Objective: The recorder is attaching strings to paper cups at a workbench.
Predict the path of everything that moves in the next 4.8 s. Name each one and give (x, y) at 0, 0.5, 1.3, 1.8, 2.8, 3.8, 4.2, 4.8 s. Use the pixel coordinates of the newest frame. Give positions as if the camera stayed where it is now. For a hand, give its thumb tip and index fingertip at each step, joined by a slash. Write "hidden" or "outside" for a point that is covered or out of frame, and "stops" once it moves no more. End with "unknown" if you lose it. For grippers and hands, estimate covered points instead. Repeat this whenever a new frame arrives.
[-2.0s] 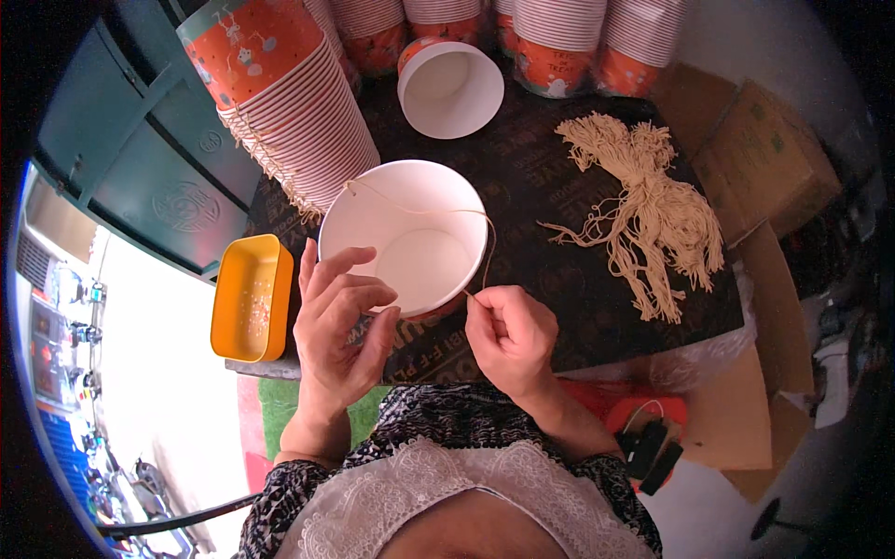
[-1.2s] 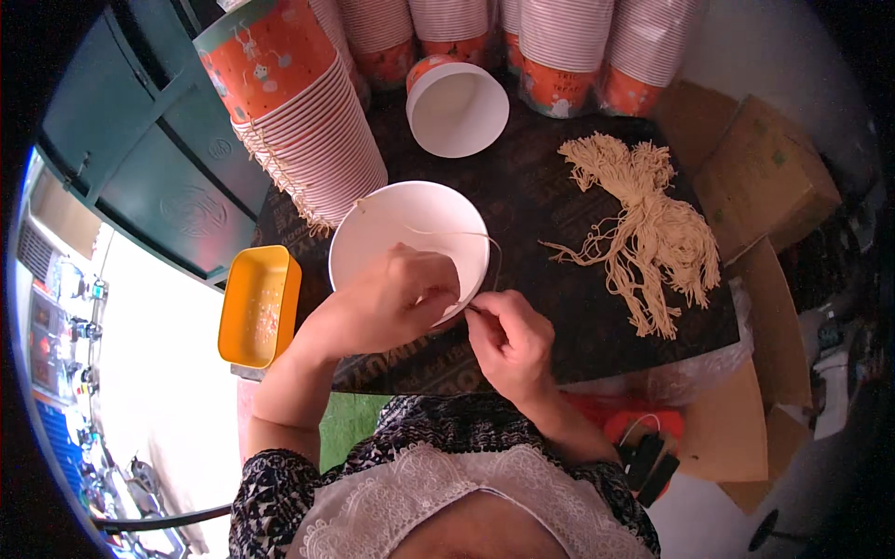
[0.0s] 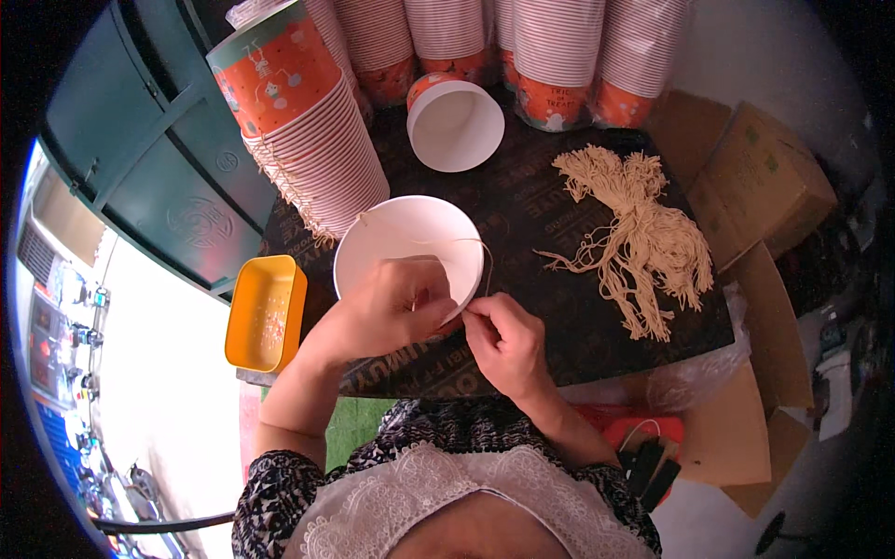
orange patterned paper cup: (410, 247) (414, 241) (403, 235) (420, 243) (423, 242) (424, 244) (425, 243) (431, 235)
beige string: (477, 240) (480, 235) (484, 250) (475, 212) (480, 260) (484, 264) (481, 281) (479, 285)
left hand: (446, 309)/(434, 308) (468, 306)/(452, 307) (479, 291)/(478, 287) (480, 283)/(476, 284) (476, 285)/(471, 281) (479, 294)/(471, 283) (469, 279)/(458, 277) (465, 264)/(455, 262)
right hand: (466, 316)/(472, 310) (466, 310)/(474, 304) (520, 277)/(504, 260) (511, 229)/(501, 215) (493, 288)/(496, 283) (494, 279)/(487, 266) (498, 291)/(499, 285) (518, 290)/(502, 287)

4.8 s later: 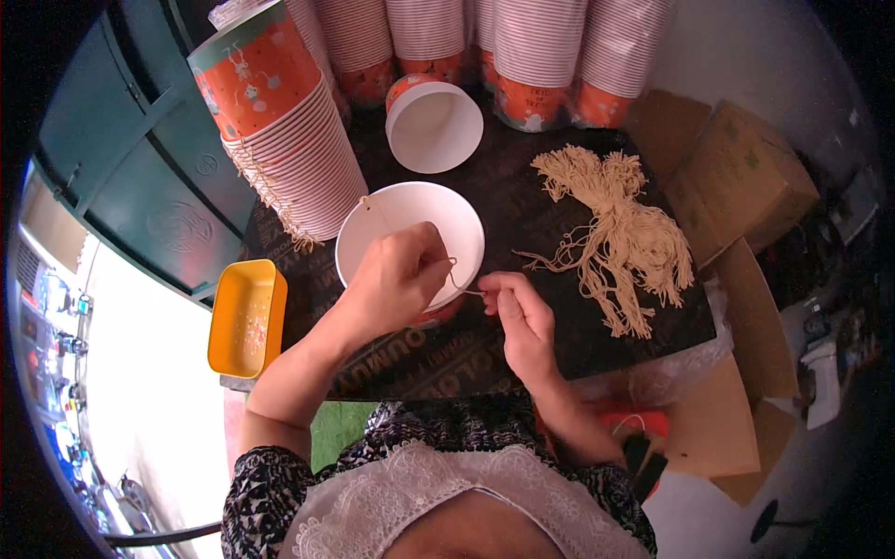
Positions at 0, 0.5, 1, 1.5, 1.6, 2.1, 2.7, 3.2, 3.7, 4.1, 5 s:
orange patterned paper cup: (410, 238) (410, 240) (413, 231) (423, 250) (423, 249) (426, 248) (424, 246) (423, 245) (431, 246) (438, 248) (398, 221)
beige string: (459, 286) (460, 283) (463, 284) (451, 255) (451, 253) (450, 253) (449, 251) (449, 250) (479, 240) (486, 233) (476, 294)
left hand: (444, 266)/(434, 264) (453, 261)/(450, 259) (453, 284)/(455, 275) (452, 319)/(453, 305) (454, 324)/(457, 310) (453, 315)/(454, 305) (443, 310)/(455, 299) (453, 313)/(454, 303) (446, 316)/(447, 314) (440, 320)/(443, 319) (355, 312)/(344, 293)
right hand: (497, 291)/(482, 288) (478, 301)/(481, 293) (465, 297)/(473, 289) (468, 303)/(478, 298) (468, 303)/(480, 297) (470, 309)/(472, 300) (467, 310)/(472, 307) (468, 302)/(474, 302) (500, 274)/(504, 281) (506, 269)/(513, 274) (485, 287)/(486, 287)

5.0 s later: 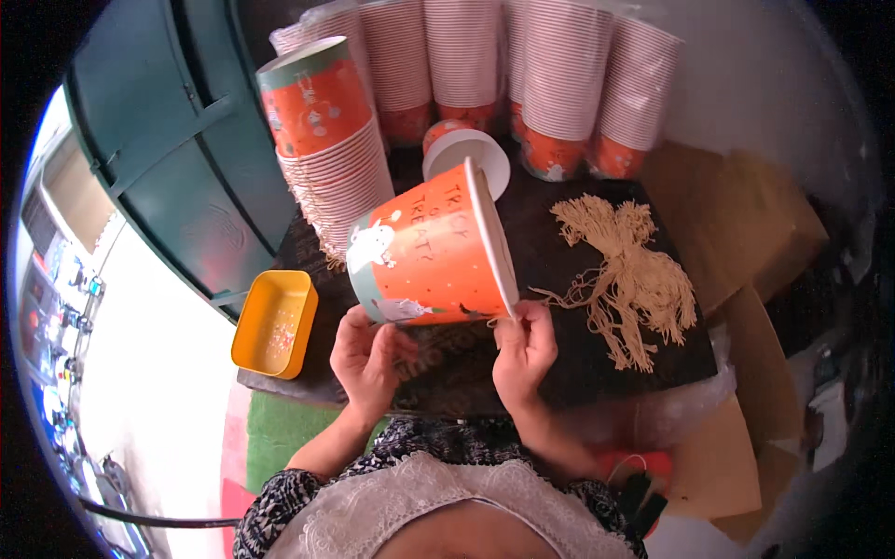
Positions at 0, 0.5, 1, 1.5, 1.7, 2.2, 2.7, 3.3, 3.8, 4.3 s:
orange patterned paper cup: (431, 252) (216, 234) (201, 77) (284, 45) (304, 57) (318, 93) (320, 99) (313, 101) stops
orange patterned paper cup: (468, 151) (468, 151) (468, 151) (468, 151) (468, 151) (468, 151) (468, 151) (468, 151) (472, 174) (471, 183)
beige string: (495, 320) (351, 220) (239, 137) (301, 100) (304, 117) (303, 154) (306, 163) hidden hidden hidden
left hand: (387, 324)/(378, 306) (173, 294)/(174, 288) (144, 93)/(146, 86) (244, 14)/(237, 13) (275, 19)/(273, 14) (294, 55)/(296, 44) (297, 64)/(295, 56) (358, 108)/(361, 93) (446, 149)/(449, 136) (444, 167)/(446, 156)
right hand: (503, 314)/(504, 314) (504, 336)/(504, 309) (514, 341)/(510, 334) (512, 344)/(507, 340) stops

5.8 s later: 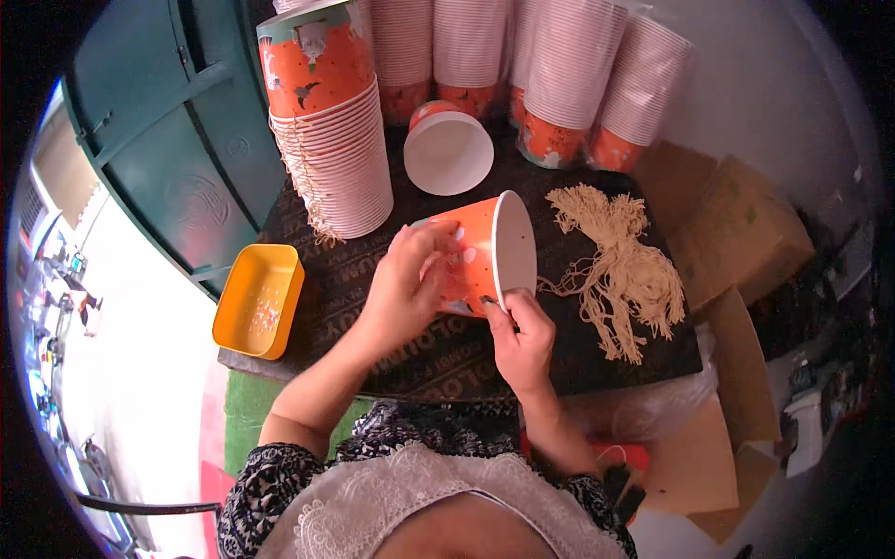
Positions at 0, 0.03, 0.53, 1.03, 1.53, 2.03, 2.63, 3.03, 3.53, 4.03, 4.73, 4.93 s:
orange patterned paper cup: (473, 254) (471, 257) (449, 277) (447, 275) (447, 269) (440, 271) (400, 266) (403, 272) (405, 270) (426, 243) stops
beige string: hidden hidden hidden hidden hidden hidden hidden hidden (542, 281) (546, 305) (549, 309) (536, 321)
left hand: (439, 256)/(449, 235) (441, 267)/(453, 243) (446, 290)/(461, 270) (455, 306)/(458, 296) (464, 319)/(457, 302) (404, 294)/(401, 286) (237, 292)/(236, 292) (240, 278)/(238, 252) (361, 320)/(372, 287) (386, 286)/(390, 258) (453, 352)/(451, 343) (452, 357)/(451, 351)
right hand: (485, 305)/(493, 308) (486, 306)/(493, 309) (486, 320)/(478, 304) (478, 320)/(471, 297) (465, 326)/(468, 318) (467, 321)/(475, 312) (420, 333)/(424, 317) (571, 271)/(566, 264) (559, 278)/(558, 277) (472, 322)/(474, 322) (496, 322)/(489, 320) (469, 340)/(458, 332)

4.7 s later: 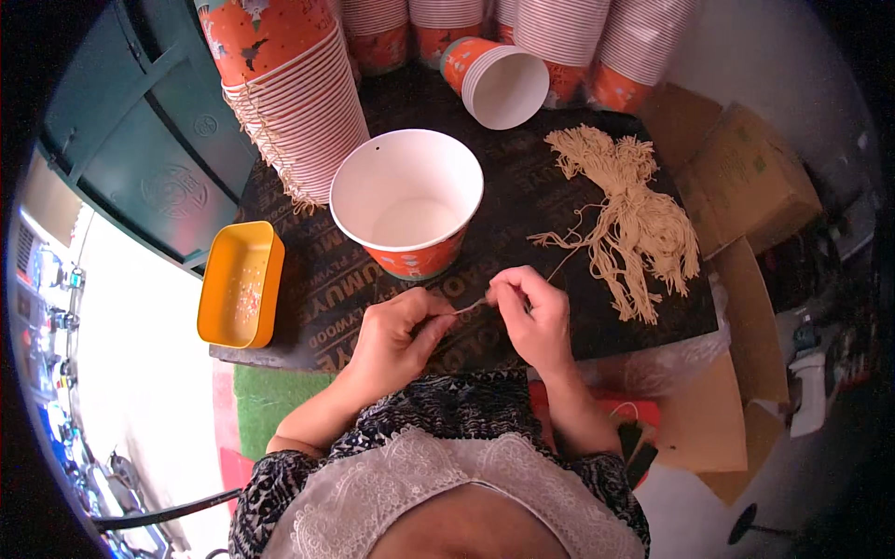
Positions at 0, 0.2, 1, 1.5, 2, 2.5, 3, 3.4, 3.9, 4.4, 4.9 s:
beige string: (557, 268) (542, 283) (539, 289) (535, 287) (544, 278) (545, 276) (543, 281) (549, 278) (549, 265) (487, 250) (486, 220)
left hand: (450, 324)/(447, 314) (450, 330)/(448, 323) (445, 308)/(438, 338) (417, 309)/(415, 309) (419, 320)/(417, 323) (423, 324)/(417, 322) (422, 225)/(452, 198) (448, 247)/(445, 242) (456, 245)/(457, 248) (473, 250)/(473, 246) (470, 241)/(465, 240)
right hand: (497, 286)/(489, 283) (467, 309)/(454, 300) (455, 325)/(460, 324) (454, 315)/(459, 313) (460, 262)/(468, 270) (453, 262)/(465, 264) (450, 253)/(462, 251) (460, 256)/(469, 251) (470, 265)/(465, 264) (491, 235)/(493, 248) (500, 237)/(496, 230)

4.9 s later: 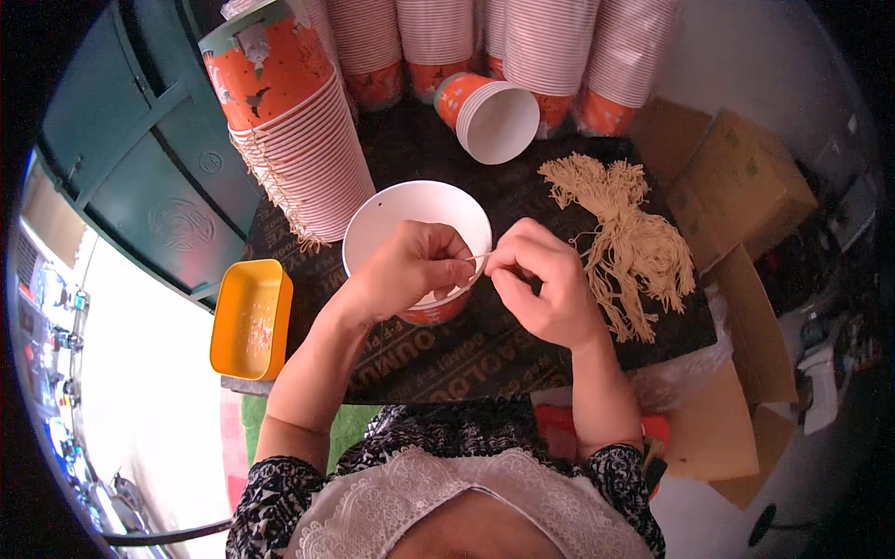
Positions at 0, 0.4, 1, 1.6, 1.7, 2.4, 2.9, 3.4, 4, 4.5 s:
beige string: (484, 256) (481, 252) (483, 262) (487, 259) (482, 261) (476, 264) (477, 276) (480, 281) stops
left hand: (469, 276)/(465, 275) (471, 276)/(468, 276) (473, 272)/(466, 272) (477, 283)/(472, 273) (474, 277)/(475, 263) (467, 283)/(454, 277) (448, 267)/(442, 265) (453, 271)/(447, 268) (467, 292)/(462, 284) (471, 285)/(465, 281)
right hand: (497, 271)/(493, 266) (485, 275)/(486, 259) (484, 290)/(490, 284) (493, 265)/(490, 257) (491, 268)/(487, 257) (481, 273)/(477, 263) (485, 299)/(487, 293) (496, 278)/(500, 274) (486, 275)/(492, 270) (492, 281)/(498, 275)

